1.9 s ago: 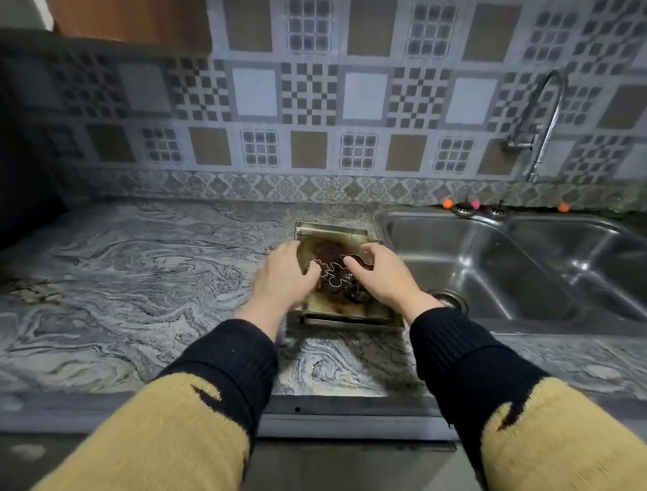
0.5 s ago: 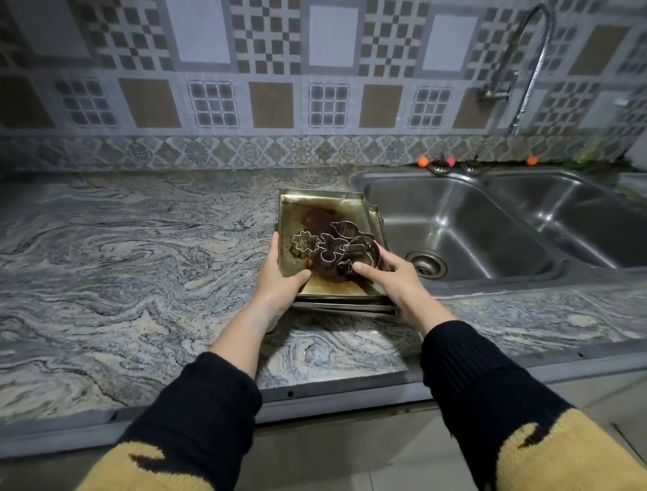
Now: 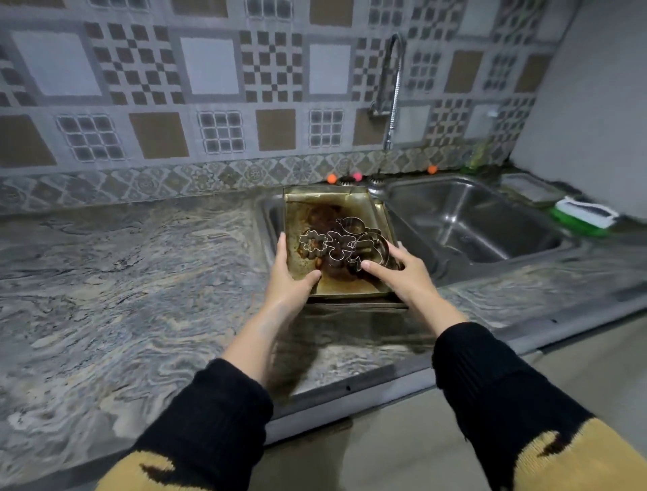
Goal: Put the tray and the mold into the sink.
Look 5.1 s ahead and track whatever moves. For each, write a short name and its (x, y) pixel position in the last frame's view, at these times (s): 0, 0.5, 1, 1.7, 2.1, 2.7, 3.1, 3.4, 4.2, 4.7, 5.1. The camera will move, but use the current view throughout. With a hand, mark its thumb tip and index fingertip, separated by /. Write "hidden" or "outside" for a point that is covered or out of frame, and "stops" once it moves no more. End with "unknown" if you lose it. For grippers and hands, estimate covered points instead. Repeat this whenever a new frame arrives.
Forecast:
stained metal baking tray: (335, 243) (482, 217) (490, 207) (471, 228) (464, 235) (461, 236) (461, 236) (461, 236) (461, 236) (461, 238) (465, 230)
bunch of metal cookie cutter molds: (343, 246) (491, 217) (499, 204) (482, 223) (473, 232) (469, 233) (471, 233) (474, 229) (429, 219) (435, 225) (435, 225)
left hand: (320, 271)/(284, 230) (465, 238)/(440, 201) (481, 220)/(457, 195) (473, 239)/(446, 225) (468, 252)/(437, 236) (469, 247)/(452, 230) (470, 248)/(457, 230) (469, 242)/(455, 226) (429, 233)/(407, 223) (442, 243)/(425, 231) (442, 235)/(426, 226)
right hand: (360, 262)/(378, 235) (503, 232)/(513, 214) (508, 215)/(513, 207) (488, 228)/(481, 222) (482, 246)/(475, 229) (478, 252)/(457, 233) (474, 250)/(463, 237) (474, 248)/(463, 233) (425, 225)/(411, 215) (464, 235)/(458, 225) (466, 227)/(462, 215)

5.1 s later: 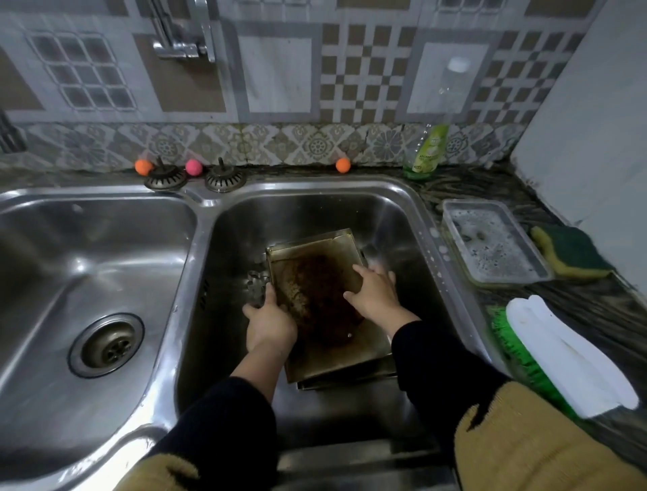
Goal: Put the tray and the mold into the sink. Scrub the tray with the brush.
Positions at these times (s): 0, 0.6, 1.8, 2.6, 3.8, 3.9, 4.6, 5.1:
stained metal baking tray: (326, 302) (375, 258) (363, 265) (376, 262) (358, 268) (338, 251) (323, 255) (353, 265)
white scrub brush with green bristles: (564, 356) (564, 356) (486, 235) (394, 215) (326, 213) (317, 260) (347, 249) (370, 170)
left hand: (278, 305)/(266, 278) (318, 237)/(314, 206) (307, 254)/(298, 223) (321, 250)/(315, 207) (310, 247)/(303, 213) (286, 242)/(279, 208) (281, 247)/(266, 204) (333, 260)/(325, 219)
right hand: (345, 290)/(356, 261) (494, 273)/(494, 249) (471, 219)/(486, 184) (385, 203)/(403, 161) (314, 200)/(320, 151) (306, 255)/(309, 201) (325, 237)/(353, 186) (342, 174)/(381, 125)

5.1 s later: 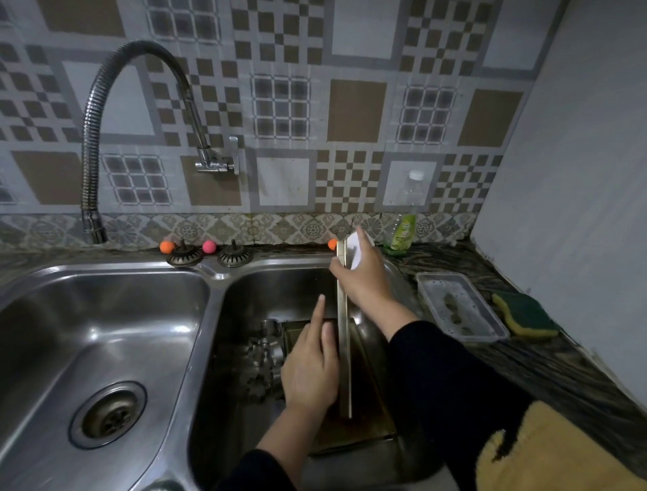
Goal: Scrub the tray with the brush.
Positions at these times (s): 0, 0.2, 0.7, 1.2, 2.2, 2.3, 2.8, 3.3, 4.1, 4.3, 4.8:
stained metal baking tray: (344, 326) (332, 318) (321, 309) (350, 300) (321, 296) (311, 302) (350, 279) (239, 347) (136, 410) (140, 414) (127, 418)
white scrub brush with green bristles: (354, 253) (368, 232) (374, 279) (329, 270) (364, 297) (358, 327) (378, 228) (311, 245) (277, 355) (281, 361) (300, 372)
left hand: (328, 322)/(321, 290) (309, 313)/(286, 294) (284, 304)/(265, 285) (310, 292)/(300, 267) (277, 291)/(260, 265) (270, 296)/(252, 269) (344, 319)/(338, 276) (213, 318)/(186, 289) (119, 407)/(102, 385) (123, 420)/(92, 392) (151, 352)/(154, 339)
right hand: (333, 256)/(361, 221) (355, 236)/(379, 208) (359, 276)/(384, 233) (321, 265)/(336, 217) (356, 287)/(376, 244) (342, 319)/(364, 273) (343, 226)/(367, 195) (293, 240)/(307, 220) (262, 345)/(281, 296) (267, 353)/(283, 303) (281, 366)/(297, 317)

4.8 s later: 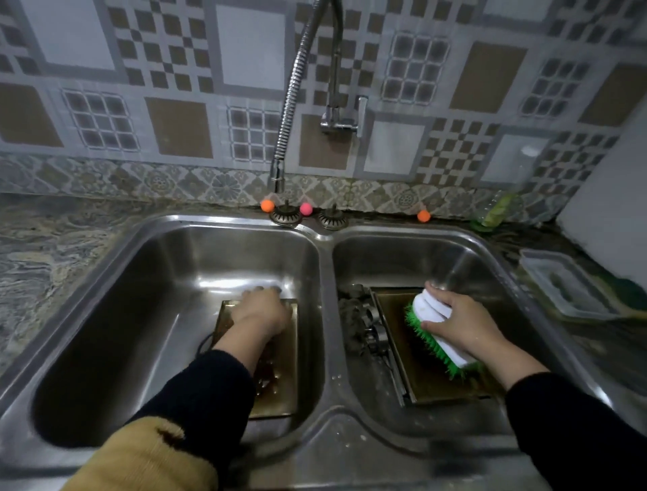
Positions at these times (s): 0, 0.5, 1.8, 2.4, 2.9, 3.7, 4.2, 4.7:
stained metal baking tray: (433, 346) (429, 345) (445, 337) (425, 276) (414, 265) (451, 271) (463, 273) (461, 278)
white scrub brush with green bristles: (437, 330) (581, 283) (559, 269) (436, 285) (423, 286) (475, 236) (495, 227) (513, 212)
left hand: (284, 300)/(279, 289) (414, 357)/(415, 353) (429, 323)/(418, 293) (402, 281)/(392, 246) (389, 277)/(378, 239) (429, 275)/(421, 235) (443, 289)/(451, 236) (463, 284)/(439, 251)
right hand: (419, 323)/(427, 281) (557, 272)/(564, 232) (557, 269)/(561, 233) (430, 294)/(440, 249) (412, 285)/(421, 251) (473, 226)/(482, 207) (476, 213)/(491, 195) (491, 213)/(520, 182)

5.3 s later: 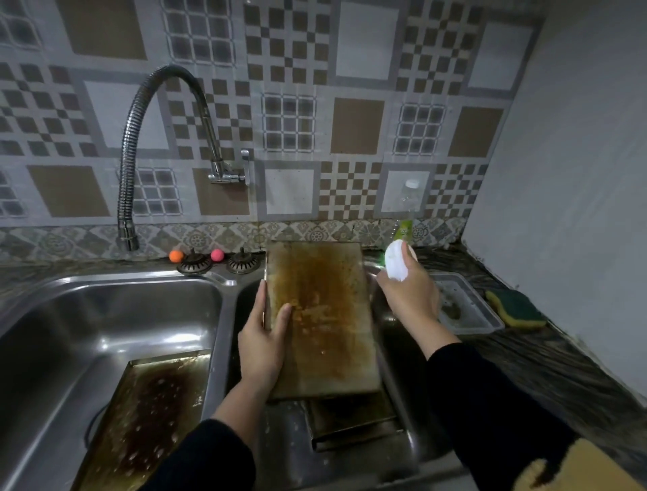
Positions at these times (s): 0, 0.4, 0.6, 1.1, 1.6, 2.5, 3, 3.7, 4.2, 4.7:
stained metal baking tray: (320, 318) (337, 305) (338, 302) (335, 294) (324, 292) (211, 332) (144, 406) (141, 420) stops
stained metal baking tray: (350, 411) (350, 411) (350, 411) (350, 411) (350, 411) (350, 411) (350, 411) (350, 411) (350, 411) (335, 379)
white scrub brush with green bristles: (397, 263) (322, 274) (321, 256) (351, 258) (362, 230) (279, 254) (278, 309) (285, 345) (402, 325) (458, 292)
left hand: (289, 306)/(263, 279) (302, 289)/(288, 255) (304, 285)/(291, 254) (302, 279)/(288, 249) (315, 297)/(313, 257) (180, 325)/(157, 298) (114, 410)/(93, 386) (140, 388)/(141, 388) (301, 391)/(302, 392) (296, 396)/(290, 393)
right hand: (380, 269)/(404, 239) (314, 278)/(336, 232) (314, 259)/(332, 215) (345, 256)/(366, 222) (326, 218)/(369, 193) (273, 240)/(287, 219) (270, 303)/(283, 275) (272, 340)/(277, 306) (385, 323)/(386, 290) (445, 285)/(447, 261)

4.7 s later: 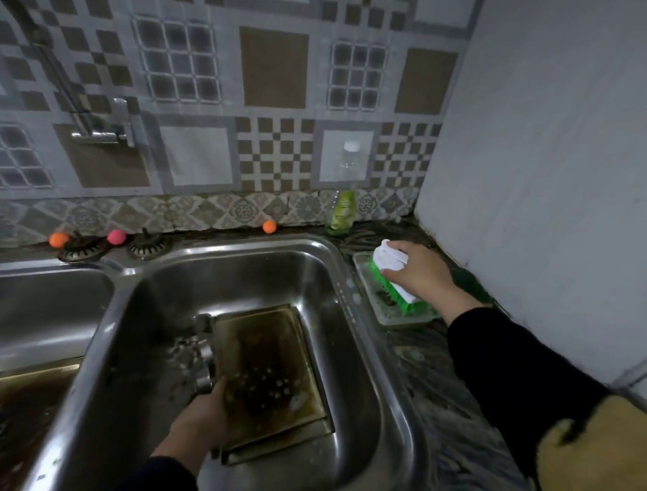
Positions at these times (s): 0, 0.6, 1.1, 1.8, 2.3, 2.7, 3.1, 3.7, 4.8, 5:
stained metal baking tray: (265, 375) (266, 366) (260, 356) (229, 296) (207, 286) (240, 290) (251, 294) (248, 288) (221, 290) (249, 300)
white scrub brush with green bristles: (395, 275) (384, 281) (346, 259) (176, 257) (167, 266) (243, 241) (235, 238) (253, 230) (190, 315) (209, 223)
left hand: (224, 394)/(221, 389) (236, 376)/(223, 330) (219, 362)/(214, 313) (151, 339)/(139, 276) (122, 332)/(100, 273) (156, 337)/(135, 268) (179, 332)/(164, 260) (187, 318)/(192, 287) (161, 289)/(123, 247) (189, 288)/(156, 242)
right hand: (380, 268)/(386, 239) (379, 296)/(380, 254) (343, 274)/(346, 225) (162, 276)/(180, 217) (151, 286)/(176, 228) (222, 248)/(254, 208) (210, 241)/(245, 196) (212, 236)/(259, 187) (176, 320)/(196, 258) (190, 210)/(223, 164)

